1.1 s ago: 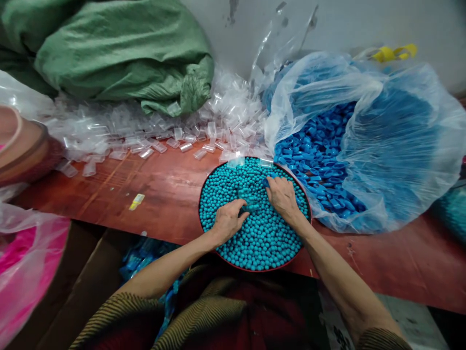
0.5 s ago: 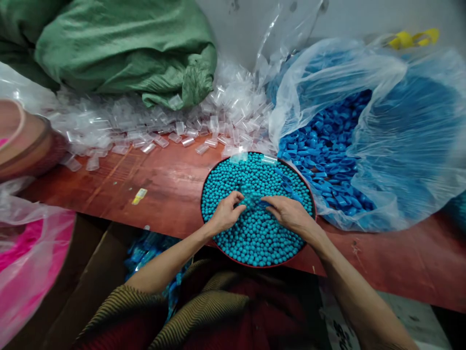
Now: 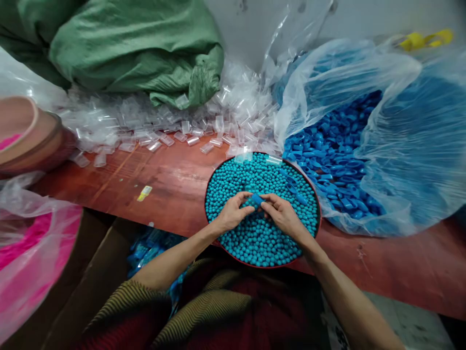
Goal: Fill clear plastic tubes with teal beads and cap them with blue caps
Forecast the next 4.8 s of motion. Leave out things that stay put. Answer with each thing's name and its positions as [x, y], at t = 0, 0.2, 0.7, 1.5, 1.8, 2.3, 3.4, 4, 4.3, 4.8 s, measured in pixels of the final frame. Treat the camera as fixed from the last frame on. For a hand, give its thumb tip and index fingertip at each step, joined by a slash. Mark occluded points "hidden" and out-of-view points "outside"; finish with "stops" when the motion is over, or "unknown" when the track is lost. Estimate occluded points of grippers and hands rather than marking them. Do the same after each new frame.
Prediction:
clear tube of teal beads: [251, 202] [252, 200] [249, 203] [251, 213] [252, 212] [253, 206] [236, 202] [179, 195] stops
clear tube of teal beads: hidden hidden hidden hidden hidden hidden hidden [247, 199] [254, 198] [256, 196]
blue cap: [257, 199] [259, 198] [254, 199] [255, 208] [254, 208] [254, 200] [238, 199] [187, 191] stops
blue cap: hidden hidden hidden hidden hidden hidden hidden [287, 188] [260, 194] [266, 195]
left hand: [254, 208]/[254, 197] [254, 207]/[255, 196] [256, 206]/[254, 194] [257, 211]/[259, 203] [257, 213]/[259, 204] [253, 208]/[256, 192] [237, 203]/[238, 194] [245, 204]/[244, 199] [258, 204]/[254, 199] [255, 202]/[256, 198]
right hand: [260, 203]/[254, 199] [263, 203]/[258, 198] [266, 210]/[251, 203] [262, 216]/[250, 210] [265, 215]/[258, 207] [245, 223]/[252, 192] [247, 214]/[252, 190] [283, 189]/[289, 189] [263, 198]/[257, 189] [271, 198]/[263, 191]

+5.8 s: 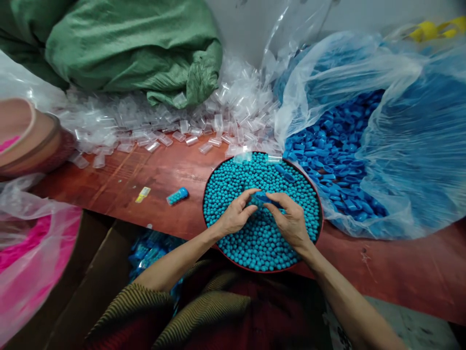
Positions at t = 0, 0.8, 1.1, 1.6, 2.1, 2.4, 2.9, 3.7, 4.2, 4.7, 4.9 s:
clear tube of teal beads: [256, 200] [252, 207] [254, 204] [252, 208] [252, 205] [254, 209] [253, 215] [250, 210] [250, 210] [252, 213] [252, 217]
blue cap: [262, 197] [257, 204] [260, 198] [253, 201] [254, 198] [255, 202] [252, 207] stops
left hand: [257, 208]/[261, 191] [256, 209]/[257, 200] [257, 210]/[258, 194] [256, 208]/[256, 194] [257, 209]/[255, 192] [259, 208]/[257, 196] [258, 209]/[256, 204] [256, 214]/[256, 204] [255, 212]/[256, 195] [255, 211]/[254, 201] [255, 211]/[254, 206]
right hand: [266, 205]/[261, 197] [265, 211]/[264, 204] [263, 205]/[261, 197] [243, 221]/[253, 192] [244, 221]/[254, 193] [245, 222]/[255, 194] [243, 227]/[252, 199] [259, 207]/[254, 203] [257, 212]/[251, 200] [243, 226]/[250, 197] [241, 229]/[251, 200]

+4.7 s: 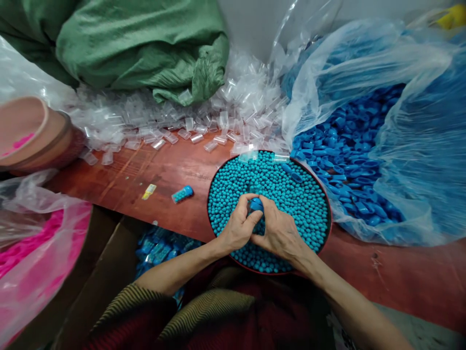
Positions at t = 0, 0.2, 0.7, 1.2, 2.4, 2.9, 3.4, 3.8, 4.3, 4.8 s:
clear tube of teal beads: [257, 213] [257, 217] [196, 196] [182, 199] stops
clear tube of teal beads: hidden hidden hidden [256, 196] [265, 196] [266, 197] [263, 197] [261, 200] [260, 201] [257, 204]
blue cap: [256, 204] [256, 207] [201, 191] [190, 196] stops
blue cap: hidden hidden hidden hidden [286, 193] [276, 197] [268, 195] [267, 198] [266, 198] [260, 201]
left hand: [261, 211]/[260, 201] [260, 211]/[260, 206] [203, 194]/[202, 186] [256, 202]/[257, 192] [265, 201]/[263, 197] [263, 197]/[265, 197] [266, 200]/[267, 186] [268, 209]/[268, 189] [267, 211]/[268, 192] [265, 209]/[263, 197]
right hand: [248, 226]/[256, 197] [246, 229]/[257, 200] [269, 209]/[268, 199] [284, 189]/[285, 179] [280, 194]/[288, 194] [280, 201]/[272, 193] [275, 200]/[265, 196] [274, 203]/[265, 201] [272, 205]/[264, 201] [274, 208]/[268, 195]

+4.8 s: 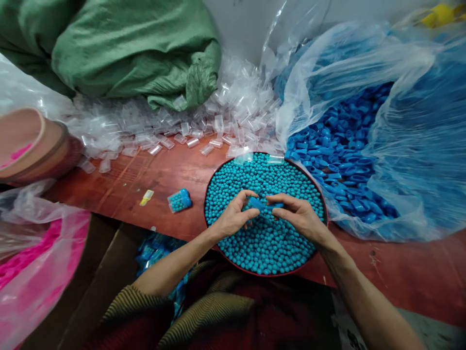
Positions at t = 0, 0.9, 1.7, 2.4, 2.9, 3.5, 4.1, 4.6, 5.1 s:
clear tube of teal beads: [253, 206] [255, 212] [177, 200] stops
blue cap: [256, 203] [255, 204] [169, 198] stops
blue cap: hidden hidden hidden hidden hidden hidden [279, 190] [264, 195] [262, 198]
handful of blue caps: hidden hidden hidden [314, 171] [295, 184] [288, 182] stops
left hand: [261, 211]/[258, 199] [261, 208]/[259, 203] [235, 197]/[235, 190] [257, 196]/[256, 190] [257, 198]/[256, 192] [256, 199]/[257, 193] [252, 199]/[253, 196] [252, 200]/[253, 196] [252, 206]/[253, 195]
right hand: [269, 210]/[263, 197] [243, 226]/[256, 195] [283, 182]/[280, 174] [316, 165]/[310, 163] [278, 201]/[266, 200] [310, 188]/[305, 180] [277, 194]/[274, 187] [269, 196]/[263, 194] [267, 202]/[264, 203]

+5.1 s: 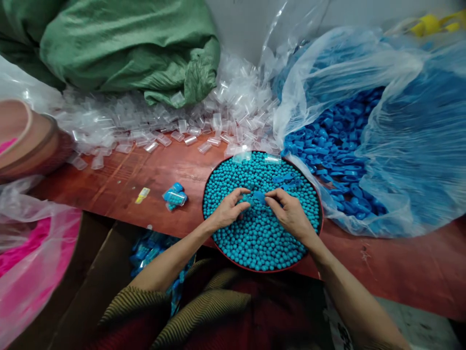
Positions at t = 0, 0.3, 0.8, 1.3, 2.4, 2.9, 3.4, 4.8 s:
clear tube of teal beads: [251, 198] [247, 201] [244, 205] [249, 206] [235, 208] [216, 210] [197, 211] [197, 211]
blue cap: [260, 196] [252, 198] [247, 202] [250, 200] [237, 202] [216, 202] [196, 202] [196, 202]
blue cap: hidden hidden hidden hidden hidden [267, 200] [268, 195] [261, 192]
left hand: [250, 204]/[251, 193] [253, 207]/[253, 191] [250, 207]/[249, 199] [251, 209]/[253, 192] [240, 205]/[238, 196] [220, 192]/[219, 186] [253, 195]/[252, 190] [262, 203]/[261, 185]
right hand: [265, 200]/[263, 202] [257, 203]/[255, 207] [259, 211]/[252, 203] [244, 224]/[249, 193] [252, 230]/[254, 199] [269, 204]/[271, 203] [268, 199]/[268, 194] [267, 194]/[261, 196]

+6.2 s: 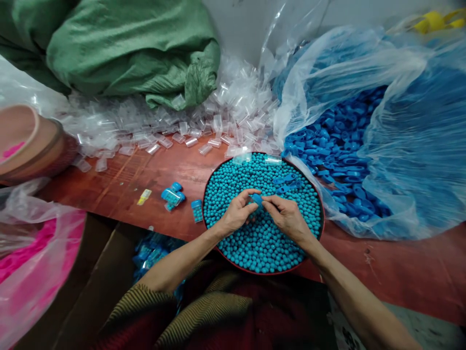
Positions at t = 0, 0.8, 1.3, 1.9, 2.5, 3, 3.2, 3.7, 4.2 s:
clear tube of teal beads: [197, 213] [197, 213] [197, 213] [191, 205] [185, 199] [183, 202] stops
clear tube of teal beads: [254, 202] [255, 203] [255, 213] [205, 194] [187, 187] stops
blue cap: [257, 198] [255, 197] [255, 206] [207, 189] [187, 180] [187, 176] stops
left hand: [259, 204]/[261, 192] [261, 208]/[259, 188] [262, 210]/[264, 205] [209, 194]/[206, 185] [195, 206]/[198, 197] [210, 193]/[210, 180] [211, 190]/[211, 177] [216, 186]/[214, 175] [215, 186]/[212, 177]
right hand: [263, 203]/[256, 203] [249, 223]/[252, 188] [244, 226]/[256, 189] [269, 210]/[269, 190] [258, 249]/[251, 231] [246, 240]/[238, 225] [255, 225]/[252, 209] [291, 184]/[281, 177] [290, 153]/[284, 149]

